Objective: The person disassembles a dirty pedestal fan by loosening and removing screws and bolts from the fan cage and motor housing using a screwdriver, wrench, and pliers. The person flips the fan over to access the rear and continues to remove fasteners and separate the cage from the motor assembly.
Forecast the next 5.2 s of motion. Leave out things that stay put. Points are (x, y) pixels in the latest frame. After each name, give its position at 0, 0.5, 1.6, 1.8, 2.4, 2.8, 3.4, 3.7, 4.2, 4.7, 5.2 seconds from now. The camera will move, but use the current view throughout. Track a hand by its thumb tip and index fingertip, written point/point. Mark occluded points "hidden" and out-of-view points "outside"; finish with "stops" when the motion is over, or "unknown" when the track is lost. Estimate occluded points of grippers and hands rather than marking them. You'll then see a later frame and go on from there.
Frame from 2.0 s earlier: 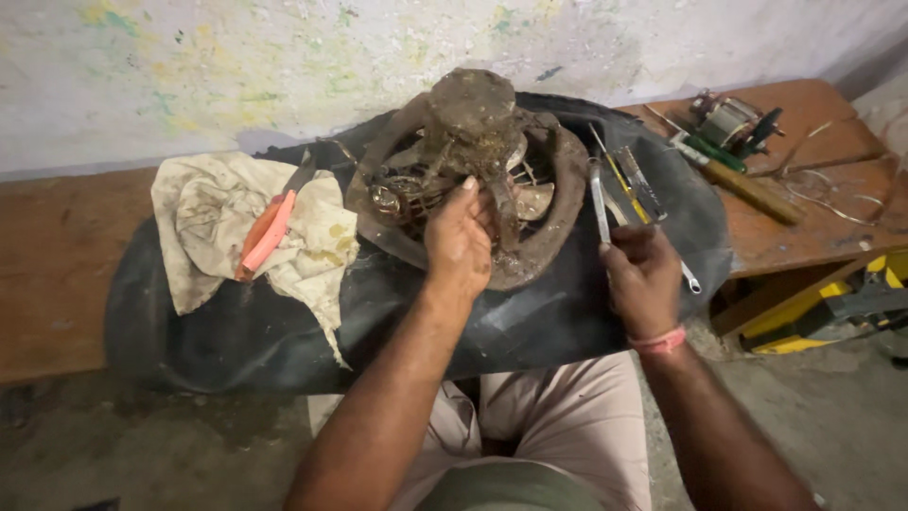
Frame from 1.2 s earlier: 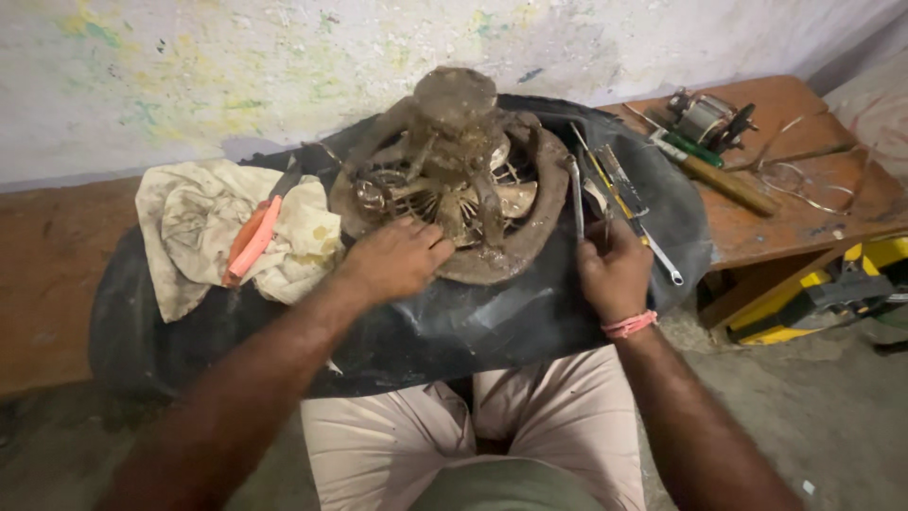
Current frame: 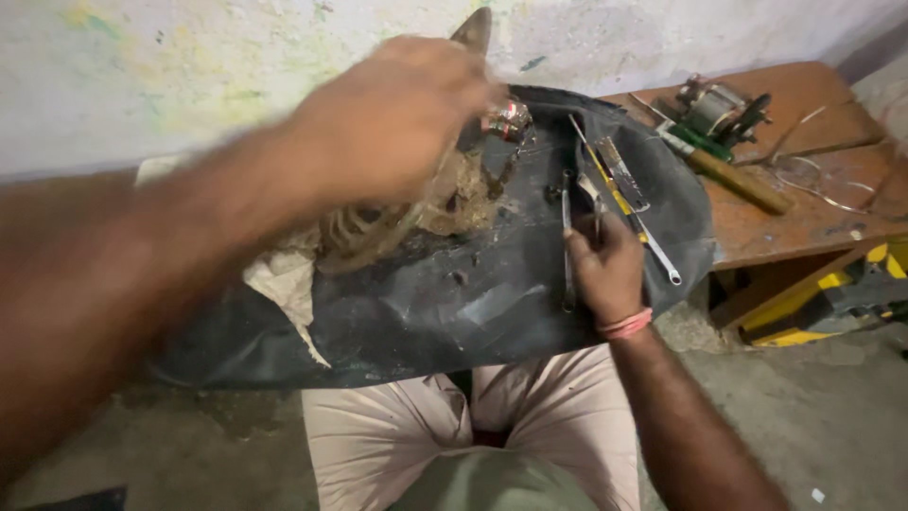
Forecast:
dirty fan cage and motor assembly: (418, 177) (429, 140) (456, 141) (452, 139) (440, 161) (433, 159) (435, 161) (430, 160) (427, 153) (428, 154) (439, 155)
yellow-handled screwdriver: (609, 182) (609, 182) (609, 182) (610, 174) (605, 248) (440, 220) (450, 218) (423, 227) (458, 213) (455, 211) (400, 198)
small open-ended wrench: (596, 224) hidden (534, 244) stops
left hand: (447, 152)/(499, 86) (419, 218)/(375, 163) (428, 197)/(426, 196) (426, 201)/(427, 203) (436, 261)/(431, 246) (435, 258)/(425, 242) (433, 263)/(428, 249) (430, 257)/(421, 241) (424, 254)/(420, 237) (424, 255)/(424, 233) (432, 254)/(430, 228)
right hand: (571, 231)/(580, 233) (519, 140)/(510, 140) (622, 193)/(635, 182) (621, 200)/(635, 199) (672, 268)/(655, 231) (520, 272)/(499, 218) (528, 205)/(501, 210) (493, 239)/(460, 233) (568, 235)/(511, 198) (549, 203)/(508, 198) (480, 203)/(469, 185)

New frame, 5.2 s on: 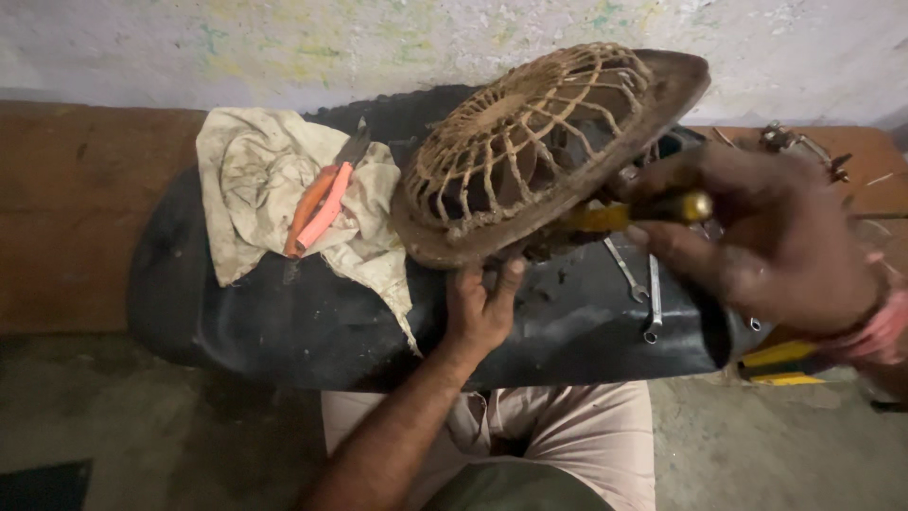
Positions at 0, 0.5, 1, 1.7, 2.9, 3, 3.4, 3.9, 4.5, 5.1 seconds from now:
dirty fan cage and motor assembly: (543, 159) (540, 159) (534, 156) (527, 156) (528, 158) (527, 159) (522, 155) (475, 159) (486, 162) (499, 160)
yellow-handled screwdriver: (610, 219) (598, 236) (495, 293) (513, 332) (499, 304) (486, 320) (545, 269) (485, 269) (441, 287) (471, 309)
left hand: (518, 260)/(511, 231) (509, 263)/(503, 236) (517, 277)/(512, 260) (503, 266)/(499, 237) (506, 279)/(494, 245) (511, 285)/(493, 246) (500, 260)/(494, 238) (443, 273)/(447, 246) (461, 243)/(442, 242) (481, 252)/(467, 245)
right hand: (647, 229)/(634, 207) (609, 256)/(604, 214) (492, 308)/(514, 273) (536, 339)/(528, 306) (513, 319)/(521, 279) (502, 326)/(507, 288) (531, 278)/(538, 212) (503, 293)/(517, 238) (480, 291)/(482, 241) (496, 315)/(502, 277)

